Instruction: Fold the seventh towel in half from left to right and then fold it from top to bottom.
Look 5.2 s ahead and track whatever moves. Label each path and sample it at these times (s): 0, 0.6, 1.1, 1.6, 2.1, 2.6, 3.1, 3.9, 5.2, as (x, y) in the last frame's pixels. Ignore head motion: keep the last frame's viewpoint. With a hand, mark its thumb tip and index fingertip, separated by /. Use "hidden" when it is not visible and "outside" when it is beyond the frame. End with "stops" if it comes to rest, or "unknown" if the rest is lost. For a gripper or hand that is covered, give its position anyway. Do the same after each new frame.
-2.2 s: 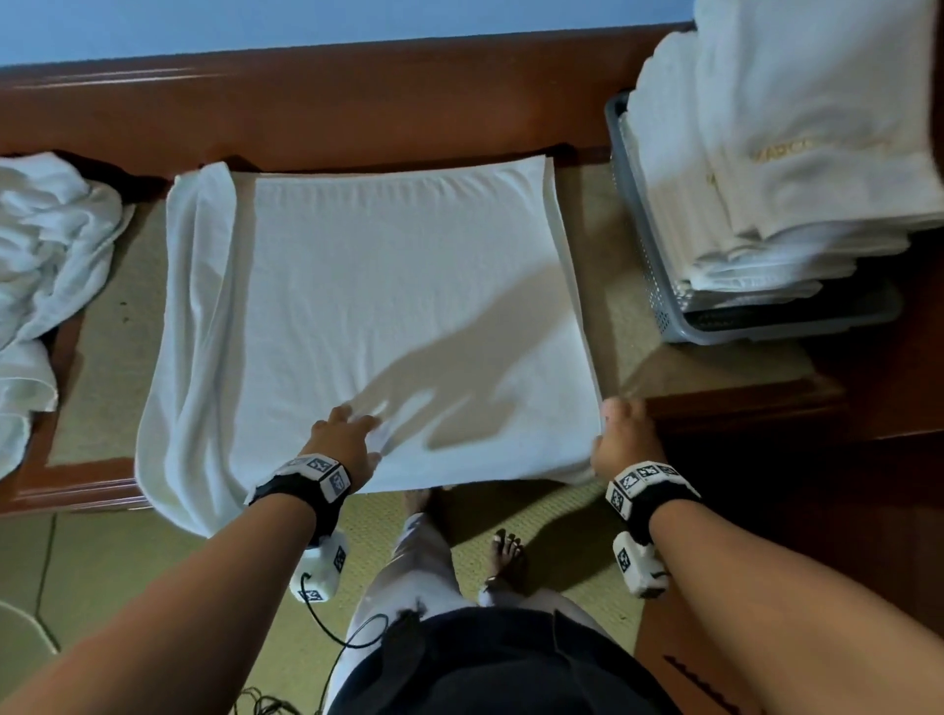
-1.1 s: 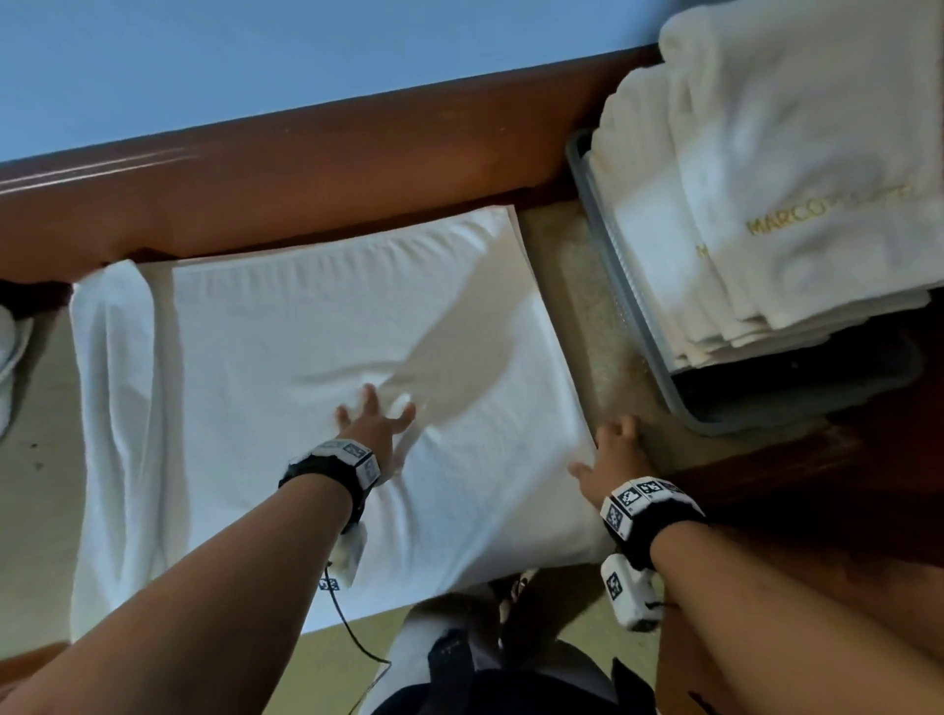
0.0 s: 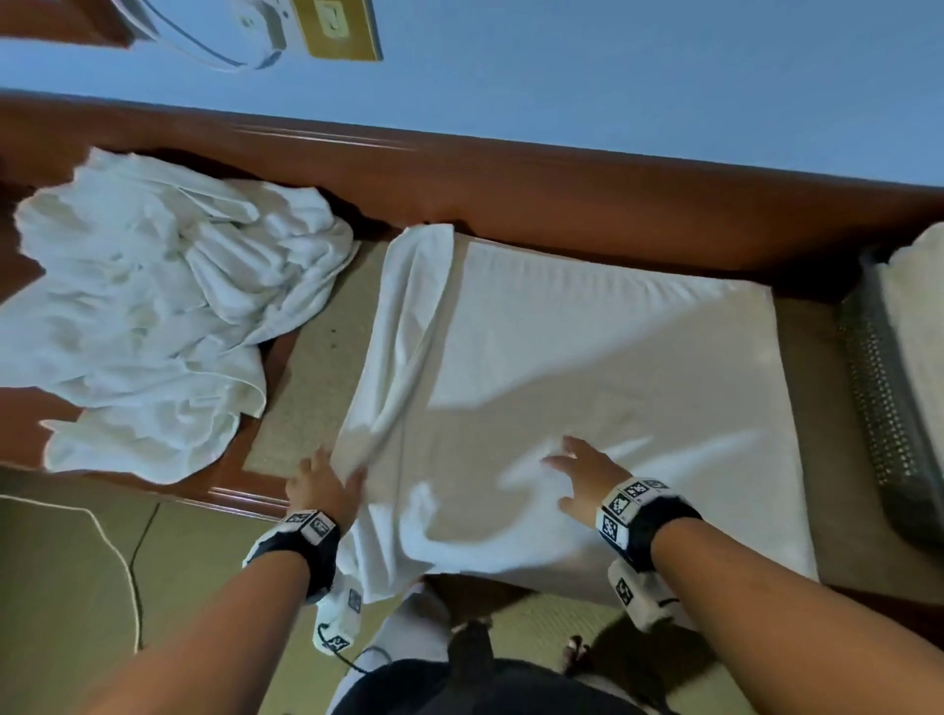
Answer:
white hotel towel with gold lettering: (575, 413) (552, 404) (539, 390) (538, 396) (535, 388) (519, 385) (555, 385) (508, 372) (557, 354)
left hand: (359, 467)/(322, 449) (356, 445)/(360, 408) (317, 486)/(317, 483) (327, 548)/(325, 552) (292, 606)/(287, 592) (262, 507)/(269, 505) (346, 395)/(327, 386) (372, 279)/(376, 266) (387, 249)/(383, 243)
right hand: (556, 495)/(537, 454) (470, 473)/(447, 434) (444, 476)/(456, 440) (443, 475)/(447, 428) (448, 463)/(458, 454) (418, 436)/(419, 426) (428, 399)/(420, 356) (407, 285)/(399, 247) (444, 356)/(450, 290)

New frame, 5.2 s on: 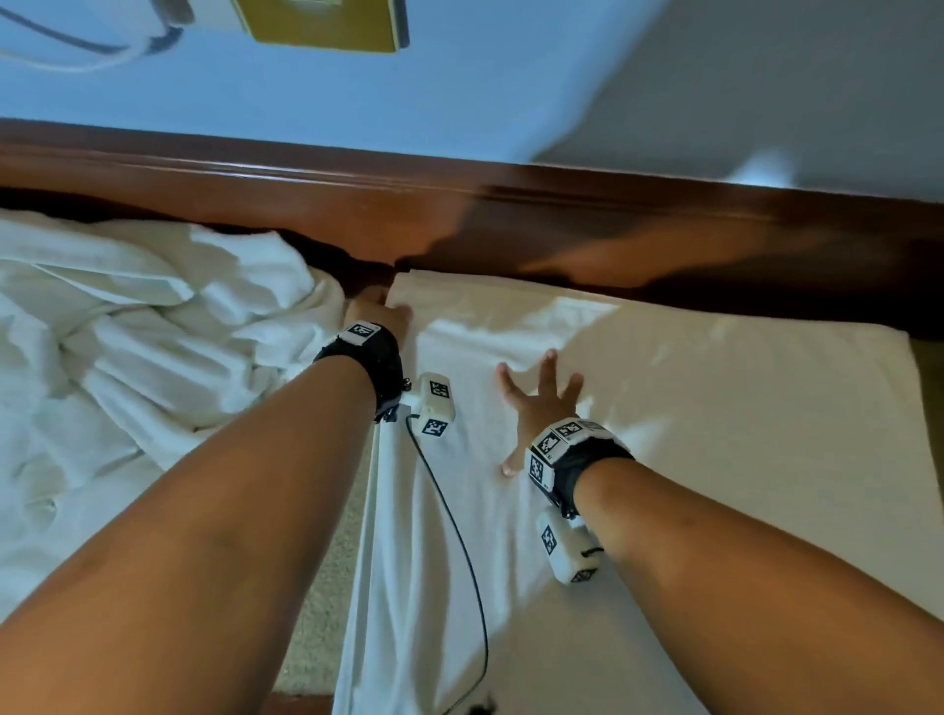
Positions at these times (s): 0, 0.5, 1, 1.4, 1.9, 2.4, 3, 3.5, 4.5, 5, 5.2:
white hotel towel with gold lettering: (649, 442) (665, 473) (659, 547) (686, 585) (772, 630) (784, 611) (789, 646) (804, 684) (775, 590) (751, 534) (742, 539)
left hand: (402, 308)/(390, 292) (408, 403)/(385, 405) (386, 630)/(375, 572) outside/(366, 693) outside outside/(569, 712) outside outside (609, 709)/(617, 644) (585, 474)/(587, 423) (596, 435)/(591, 372)
right hand: (510, 474)/(501, 367) (508, 470)/(500, 375) (459, 566)/(438, 510) (402, 658)/(382, 629) (709, 680)/(698, 658) outside/(795, 711) outside outside outside/(736, 649) (715, 510)/(735, 460) (707, 450)/(732, 403)

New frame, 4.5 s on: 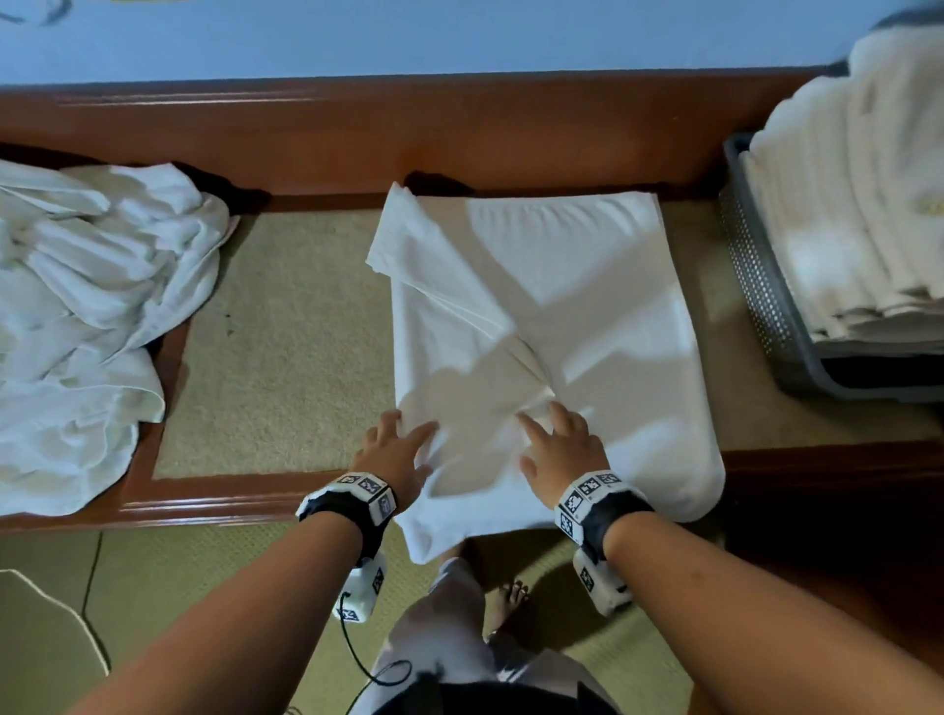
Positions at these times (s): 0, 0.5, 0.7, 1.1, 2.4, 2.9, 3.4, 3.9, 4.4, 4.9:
white hotel towel with gold lettering: (546, 361) (540, 337) (534, 343) (534, 349) (537, 342) (550, 357) (544, 357) (550, 360) (548, 365) (553, 358)
left hand: (427, 462)/(434, 418) (412, 310)/(415, 279) (419, 283)/(415, 243) (436, 236)/(426, 205) (434, 371)/(405, 366) (457, 458)/(449, 398) (506, 502)/(517, 444) (507, 497)/(515, 443) (515, 505)/(516, 443) (509, 509)/(520, 444)
right hand: (524, 450)/(522, 409) (511, 324)/(526, 290) (505, 285)/(523, 253) (493, 246)/(513, 222) (520, 384)/(553, 375) (601, 463)/(614, 454) (685, 444)/(707, 426) (695, 502)/(704, 501) (667, 517)/(665, 500) (703, 479)/(702, 466)

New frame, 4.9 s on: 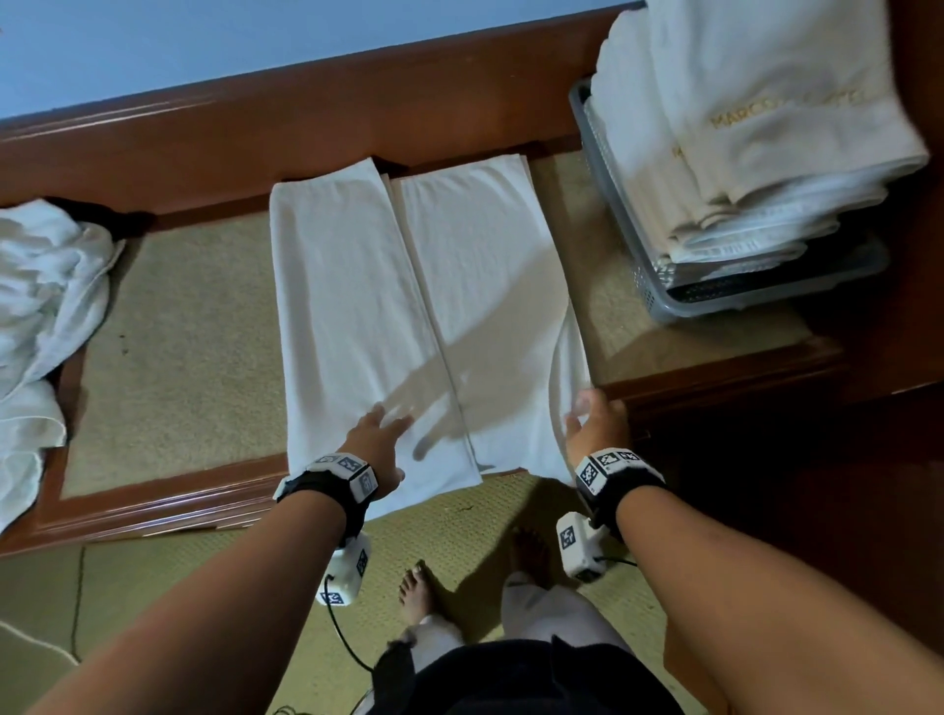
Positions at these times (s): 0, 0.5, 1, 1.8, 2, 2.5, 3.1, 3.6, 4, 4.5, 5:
white hotel towel with gold lettering: (428, 324) (425, 324) (428, 323) (429, 330) (433, 334) (381, 339) (382, 336) (387, 340) stops
left hand: (399, 473)/(409, 412) (402, 457)/(407, 414) (408, 459)/(410, 416) (397, 468)/(413, 412) (390, 466)/(400, 417) (309, 409)/(342, 439) (376, 442)/(365, 462) (364, 516)/(361, 496) (358, 523)/(357, 507) (372, 416)/(376, 383) (369, 309)/(357, 267)
right hand: (580, 415)/(580, 403) (574, 404)/(586, 405) (579, 427)/(583, 422) (588, 425)/(592, 433) (581, 431)/(594, 435) (365, 471)/(371, 432) (447, 460)/(451, 442) (456, 493)/(471, 468) (460, 488)/(479, 477) (452, 414)/(437, 376) (417, 313)/(426, 270)

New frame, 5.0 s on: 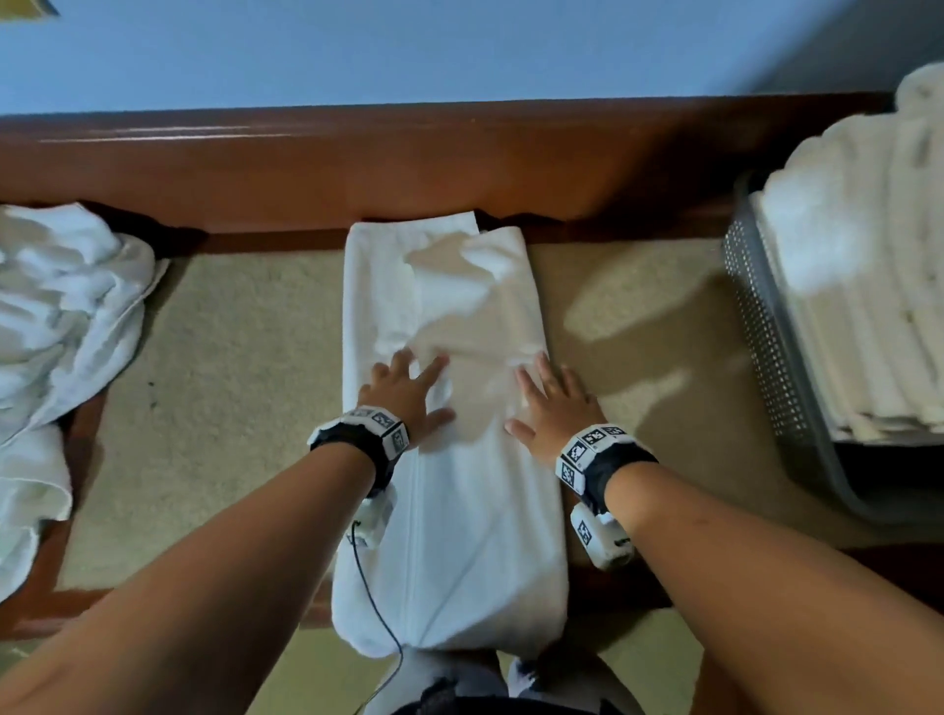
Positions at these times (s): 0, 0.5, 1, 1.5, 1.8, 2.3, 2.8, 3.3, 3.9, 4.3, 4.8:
white hotel towel with gold lettering: (447, 427) (447, 427) (447, 427) (447, 427) (452, 419) (451, 429) (459, 521) (473, 691) (431, 457) (435, 425) (451, 402)
left hand: (452, 405)/(443, 347) (461, 292)/(431, 237) (411, 262)/(419, 219) (389, 352)/(339, 315) (387, 432)/(353, 420) (399, 615)/(376, 598) outside outside (318, 478)/(315, 463) (342, 371)/(325, 356) (383, 309)/(420, 293)
right hand: (507, 417)/(521, 362) (480, 304)/(510, 249) (489, 278)/(512, 228) (505, 352)/(538, 302) (509, 430)/(556, 389) (507, 607)/(532, 585) outside/(579, 704) outside (482, 503)/(462, 475) (461, 359)/(447, 346) (459, 282)/(453, 296)

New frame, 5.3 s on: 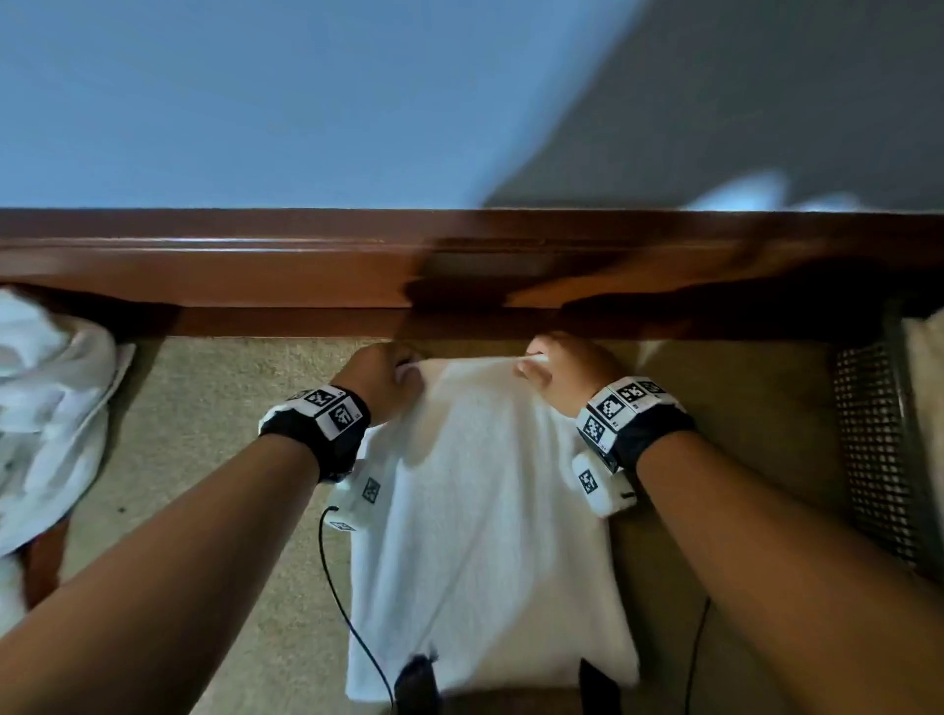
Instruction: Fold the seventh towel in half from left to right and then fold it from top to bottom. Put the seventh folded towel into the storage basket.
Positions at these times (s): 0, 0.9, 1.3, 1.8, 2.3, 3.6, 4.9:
white hotel towel with gold lettering: (487, 523) (483, 539) (441, 536) (436, 523) (431, 530) hidden outside
left hand: (413, 373)/(421, 373) (397, 409)/(382, 407) (224, 589)/(128, 539) (325, 649)/(323, 642) (316, 641)/(318, 605) unknown
right hand: (519, 361)/(533, 360) (569, 408)/(593, 408) (714, 517)/(769, 426) (539, 679)/(513, 629) (534, 629)/(536, 617) unknown

